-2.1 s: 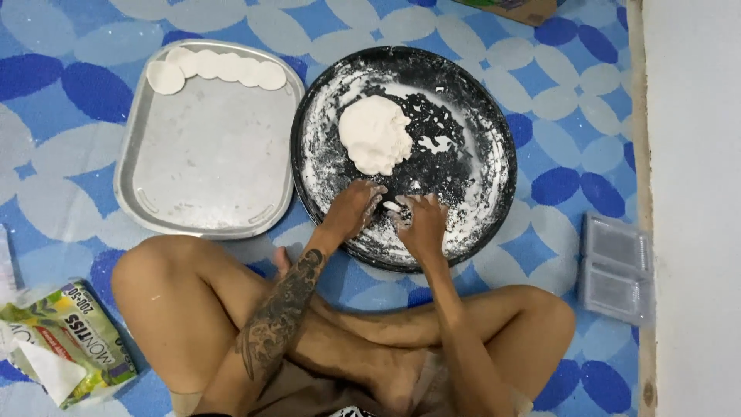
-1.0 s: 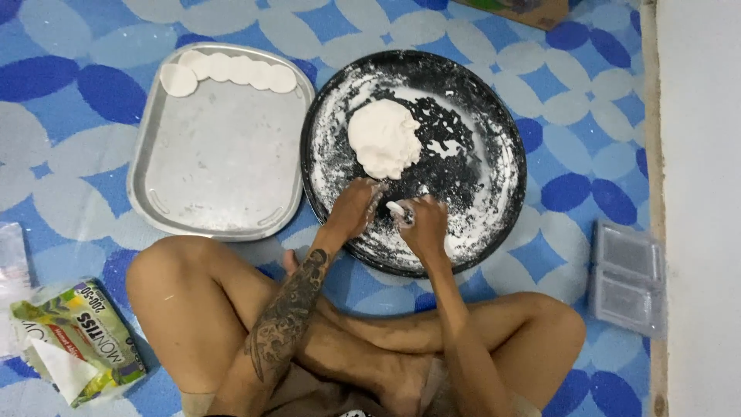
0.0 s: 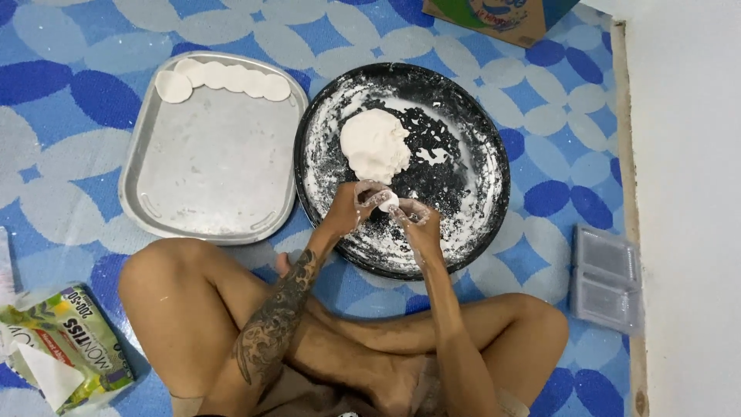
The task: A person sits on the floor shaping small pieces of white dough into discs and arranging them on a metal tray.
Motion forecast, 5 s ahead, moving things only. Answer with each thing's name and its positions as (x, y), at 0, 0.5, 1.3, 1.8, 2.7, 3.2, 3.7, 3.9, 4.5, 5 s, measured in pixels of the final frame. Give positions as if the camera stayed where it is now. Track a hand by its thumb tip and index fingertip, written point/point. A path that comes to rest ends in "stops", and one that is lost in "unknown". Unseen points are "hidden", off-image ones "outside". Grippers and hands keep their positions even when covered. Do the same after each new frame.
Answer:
small white dough disc: (388, 202) (390, 194) (395, 196) (397, 194) (408, 202) (399, 200) (398, 202) (396, 203) (392, 201) (395, 195)
left hand: (385, 197)/(386, 192) (385, 201)/(384, 180) (382, 204)/(381, 179) (385, 203)/(384, 195) (401, 187)/(394, 182) (385, 202)/(387, 194) (386, 205)/(388, 194) (388, 203)/(390, 197) (392, 195)/(391, 189) (387, 197)/(382, 182)
right hand: (389, 212)/(391, 204) (392, 200)/(395, 193) (397, 202)/(401, 198) (399, 197)/(401, 196) (410, 207)/(409, 206) (404, 199)/(407, 197) (402, 204)/(405, 201) (403, 201)/(404, 199) (397, 212)/(397, 203) (400, 207)/(401, 197)

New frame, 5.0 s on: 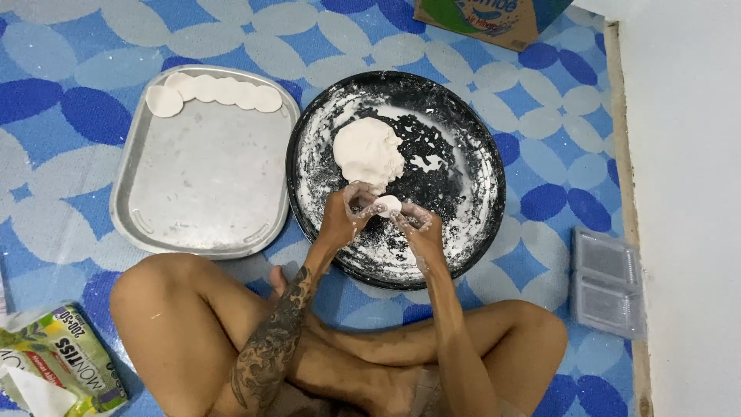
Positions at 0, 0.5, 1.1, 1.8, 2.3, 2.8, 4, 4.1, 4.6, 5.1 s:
left hand: (379, 209)/(374, 194) (382, 210)/(375, 183) (380, 210)/(373, 188) (381, 209)/(373, 185) (382, 213)/(372, 182) (376, 211)/(371, 188) (381, 211)/(369, 175) stops

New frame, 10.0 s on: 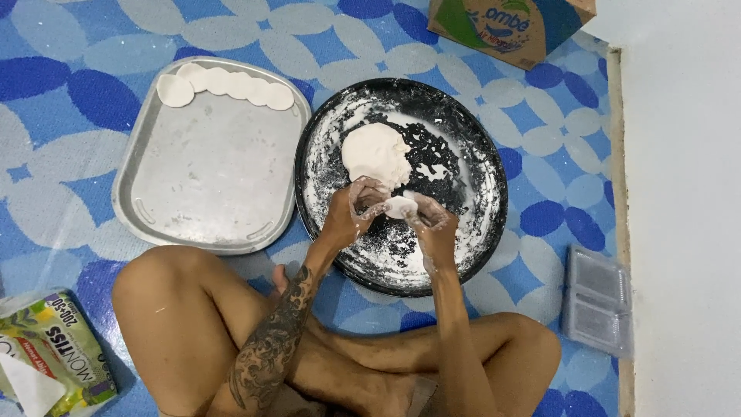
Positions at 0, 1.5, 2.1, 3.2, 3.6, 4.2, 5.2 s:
small white dough disc: (401, 207) (265, 119) (203, 96) stops
left hand: (385, 209)/(381, 185) (245, 113)/(239, 86) (163, 83)/(149, 70) (366, 186)/(380, 146) (371, 181)/(380, 145) (372, 185)/(380, 147) (377, 181)/(381, 150)
right hand: (402, 208)/(408, 195) (265, 116)/(274, 112) (229, 101)/(233, 84) (400, 150)/(407, 136) (397, 151)/(403, 142) (419, 147)/(418, 142) (405, 147)/(406, 139)

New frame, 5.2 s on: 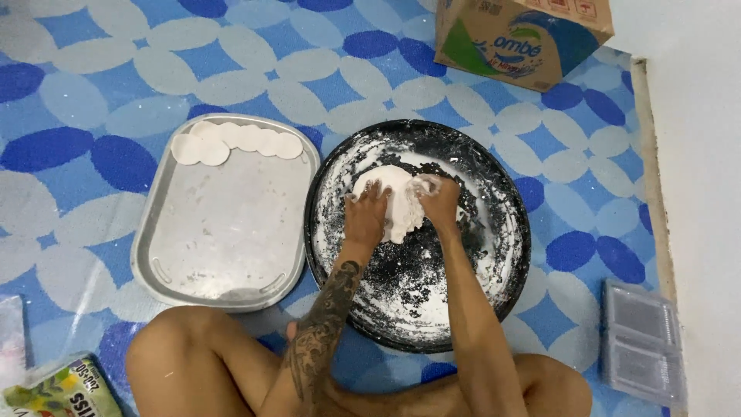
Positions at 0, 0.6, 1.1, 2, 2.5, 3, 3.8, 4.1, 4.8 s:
small white dough piece: (421, 186) (402, 255) (390, 263) (389, 266) (400, 269) (395, 270) stops
left hand: (387, 225)/(389, 193) (377, 238)/(380, 217) (383, 273)/(386, 258) (375, 256)/(378, 242) (371, 250)/(372, 240) (365, 250)/(367, 233) (365, 263)/(369, 242) (370, 252)/(372, 240) (362, 256)/(365, 240)
right hand: (414, 188)/(414, 181) (403, 270)/(400, 254) (399, 269)/(392, 261) (396, 270)/(389, 261) (403, 278)/(400, 265) (407, 282)/(397, 272) (398, 277)/(392, 266) (387, 286)/(390, 274) (393, 276)/(392, 262)

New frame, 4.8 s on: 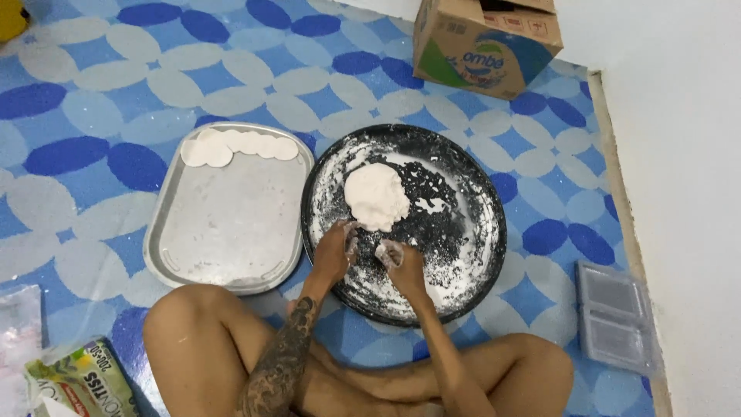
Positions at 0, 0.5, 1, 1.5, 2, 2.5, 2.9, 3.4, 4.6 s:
right hand: (382, 256)/(381, 244) (382, 260)/(385, 256) (385, 266)/(386, 247) (380, 274)/(379, 272) (383, 270)/(378, 249) (386, 269)/(383, 264) (382, 265)/(382, 259) (383, 262)/(383, 260) (392, 262)/(381, 252)

